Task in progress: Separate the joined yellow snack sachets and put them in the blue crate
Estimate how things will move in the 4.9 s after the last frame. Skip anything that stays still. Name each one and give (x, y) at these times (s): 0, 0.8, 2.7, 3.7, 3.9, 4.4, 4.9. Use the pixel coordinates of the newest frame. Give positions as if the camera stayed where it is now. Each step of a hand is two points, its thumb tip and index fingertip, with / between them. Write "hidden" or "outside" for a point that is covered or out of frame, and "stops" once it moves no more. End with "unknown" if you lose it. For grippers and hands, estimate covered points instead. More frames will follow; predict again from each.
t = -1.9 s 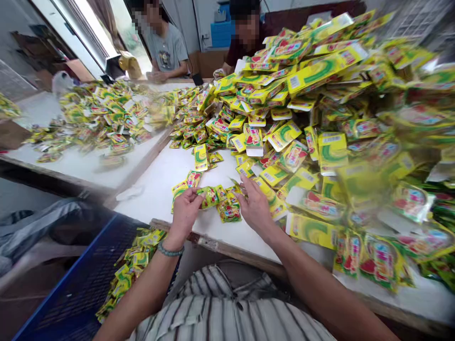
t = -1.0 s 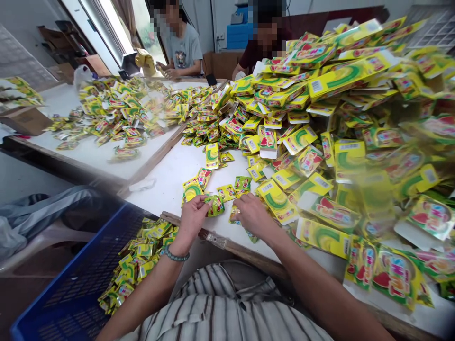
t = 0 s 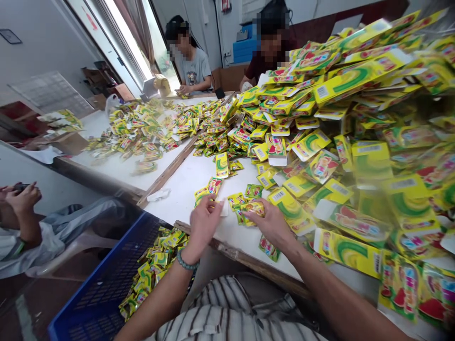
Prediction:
yellow watermelon snack box: (202, 197) (231, 217) (171, 147) (181, 159) stops
yellow watermelon snack box: hidden (203, 209) (203, 209) (203, 209) (203, 209) (218, 214) (224, 210)
strip of yellow-green sachets: (252, 209) (258, 200) hidden hidden hidden hidden hidden
strip of yellow-green sachets: hidden hidden (244, 204) (246, 211) (253, 211) (253, 208) (253, 206)
left hand: (227, 201)/(220, 197) (230, 211)/(229, 204) (186, 152)/(169, 144) (250, 214)/(243, 209) (250, 216)/(242, 210) (227, 225)/(213, 209) (234, 213)/(227, 216)
right hand: (246, 211)/(249, 205) (257, 199)/(256, 196) (264, 225)/(264, 215) (250, 210)/(254, 204) (253, 215)/(252, 208) unknown

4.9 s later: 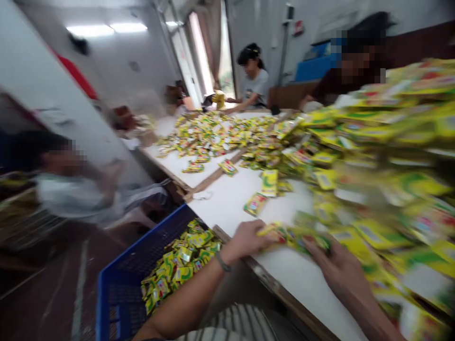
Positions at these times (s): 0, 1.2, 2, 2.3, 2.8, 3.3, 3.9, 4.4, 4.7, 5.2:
yellow watermelon snack box: (270, 232) (290, 249) (226, 150) hidden hidden hidden hidden hidden hidden hidden
strip of yellow-green sachets: hidden hidden hidden hidden hidden hidden hidden hidden (311, 222) (322, 235)
left hand: (280, 239)/(269, 239) (295, 243)/(288, 235) (240, 156)/(229, 147) (265, 179)/(259, 171) (237, 168)/(230, 159) (278, 169)/(272, 169) (284, 185)/(288, 180) (288, 191)/(297, 180) (300, 209)/(295, 202) (293, 225)/(285, 211)
right hand: (305, 241)/(305, 238) (308, 238)/(304, 235) (297, 238)/(302, 221) (293, 245)/(292, 230) (302, 245)/(292, 230) (288, 244)/(285, 227) (301, 237)/(292, 230) unknown

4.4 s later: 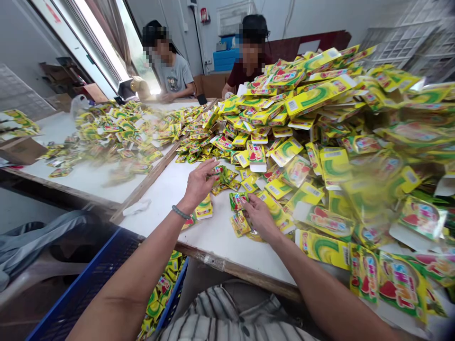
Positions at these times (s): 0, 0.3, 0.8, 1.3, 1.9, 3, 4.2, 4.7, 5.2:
yellow watermelon snack box: (186, 223) (186, 223) (186, 223) (186, 223) (186, 223) (211, 230) (221, 234) (226, 239) hidden
strip of yellow-green sachets: hidden (238, 198) (247, 205) (236, 214) (229, 225) (231, 211) (237, 217) hidden hidden
left hand: (217, 177)/(221, 165) (227, 190)/(224, 185) (227, 205)/(220, 195) (233, 216)/(226, 211) (231, 224)/(226, 220) (215, 223)/(213, 221) (226, 225)/(221, 222) (233, 229)/(230, 226) (162, 159)/(156, 161)

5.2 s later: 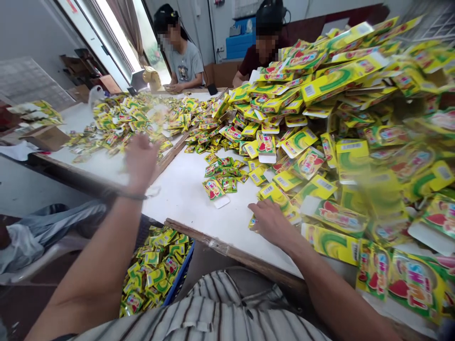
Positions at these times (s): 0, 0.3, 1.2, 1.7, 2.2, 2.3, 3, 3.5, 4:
yellow watermelon snack box: (214, 190) (214, 190) (214, 190) (214, 190) (206, 196) (206, 202) (217, 213) (230, 222) (234, 218)
strip of yellow-green sachets: hidden hidden (242, 207) (241, 213) (247, 205) (246, 205) (250, 199) (248, 203) (245, 203)
left hand: (171, 146)/(165, 148) (233, 190)/(232, 187) (237, 203)/(232, 205) (240, 213)/(233, 211) (205, 205)/(208, 189) (207, 207)/(204, 192) (219, 212)/(215, 212) (236, 215)/(229, 213) (238, 212)/(234, 205)
right hand: (253, 224)/(252, 214) (251, 225)/(251, 214) (250, 198)/(251, 193) (237, 212)/(241, 206) (245, 203)/(249, 206) (245, 203)/(249, 206) (247, 197)/(248, 195) (243, 204)/(244, 202) (246, 204)/(246, 198)

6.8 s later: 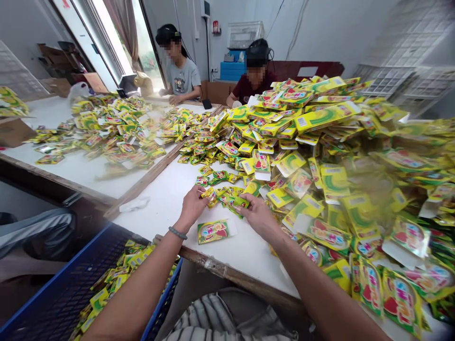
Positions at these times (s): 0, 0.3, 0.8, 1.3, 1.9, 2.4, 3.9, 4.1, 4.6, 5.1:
yellow watermelon snack box: (213, 231) (213, 231) (213, 231) (213, 231) (223, 229) (223, 230) (220, 230) (173, 165) hidden hidden
yellow watermelon snack box: hidden hidden hidden hidden hidden hidden hidden hidden (223, 201) (205, 218)
strip of yellow-green sachets: (226, 197) (226, 209) (232, 216) (232, 218) (244, 209) (241, 211) hidden hidden hidden hidden
left hand: (212, 197)/(207, 194) (221, 212)/(215, 208) (231, 216)/(224, 216) (230, 215)/(226, 217) (222, 232)/(216, 212) (230, 223)/(225, 223) (229, 222)/(226, 220) (181, 159)/(177, 160) (215, 195)/(217, 205) (208, 212)/(205, 211)
right hand: (233, 205)/(235, 202) (228, 215)/(230, 209) (231, 218)/(234, 208) (231, 222)/(236, 207) (241, 210)/(245, 210) (238, 212)/(239, 209) (231, 214)/(227, 211) (251, 203)/(238, 188) (232, 206)/(222, 204) (241, 196)/(232, 193)

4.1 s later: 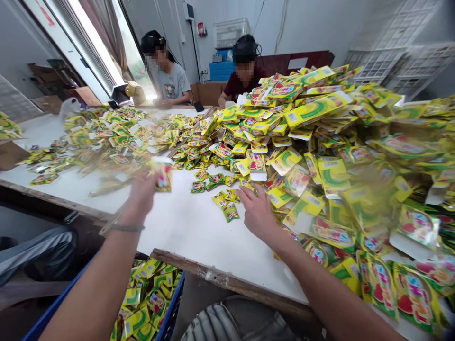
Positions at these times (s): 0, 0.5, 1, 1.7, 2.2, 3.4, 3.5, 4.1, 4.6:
yellow watermelon snack box: hidden (219, 208) (202, 227) (210, 245) (204, 234) (212, 239) (212, 239) (212, 243) (145, 166)
yellow-green sachet: (230, 212) (231, 210) (232, 208) (228, 228) (217, 218) hidden hidden hidden hidden
yellow-green sachet: hidden hidden hidden (230, 210) (230, 211) (225, 219) (224, 219) hidden hidden
left hand: (170, 169)/(168, 170) (210, 203)/(213, 212) (205, 220)/(202, 220) (216, 237)/(216, 233) (210, 225)/(204, 221) (219, 230)/(213, 222) (218, 230)/(212, 222) (220, 230)/(216, 223) (149, 159)/(138, 155)
right hand: (248, 206)/(234, 193) (228, 213)/(218, 211) (238, 199)/(229, 197) (227, 238)/(228, 228) (233, 214)/(234, 211) (225, 219)/(226, 219) (226, 221)/(225, 223) (224, 223)/(222, 212) (228, 196)/(226, 188)

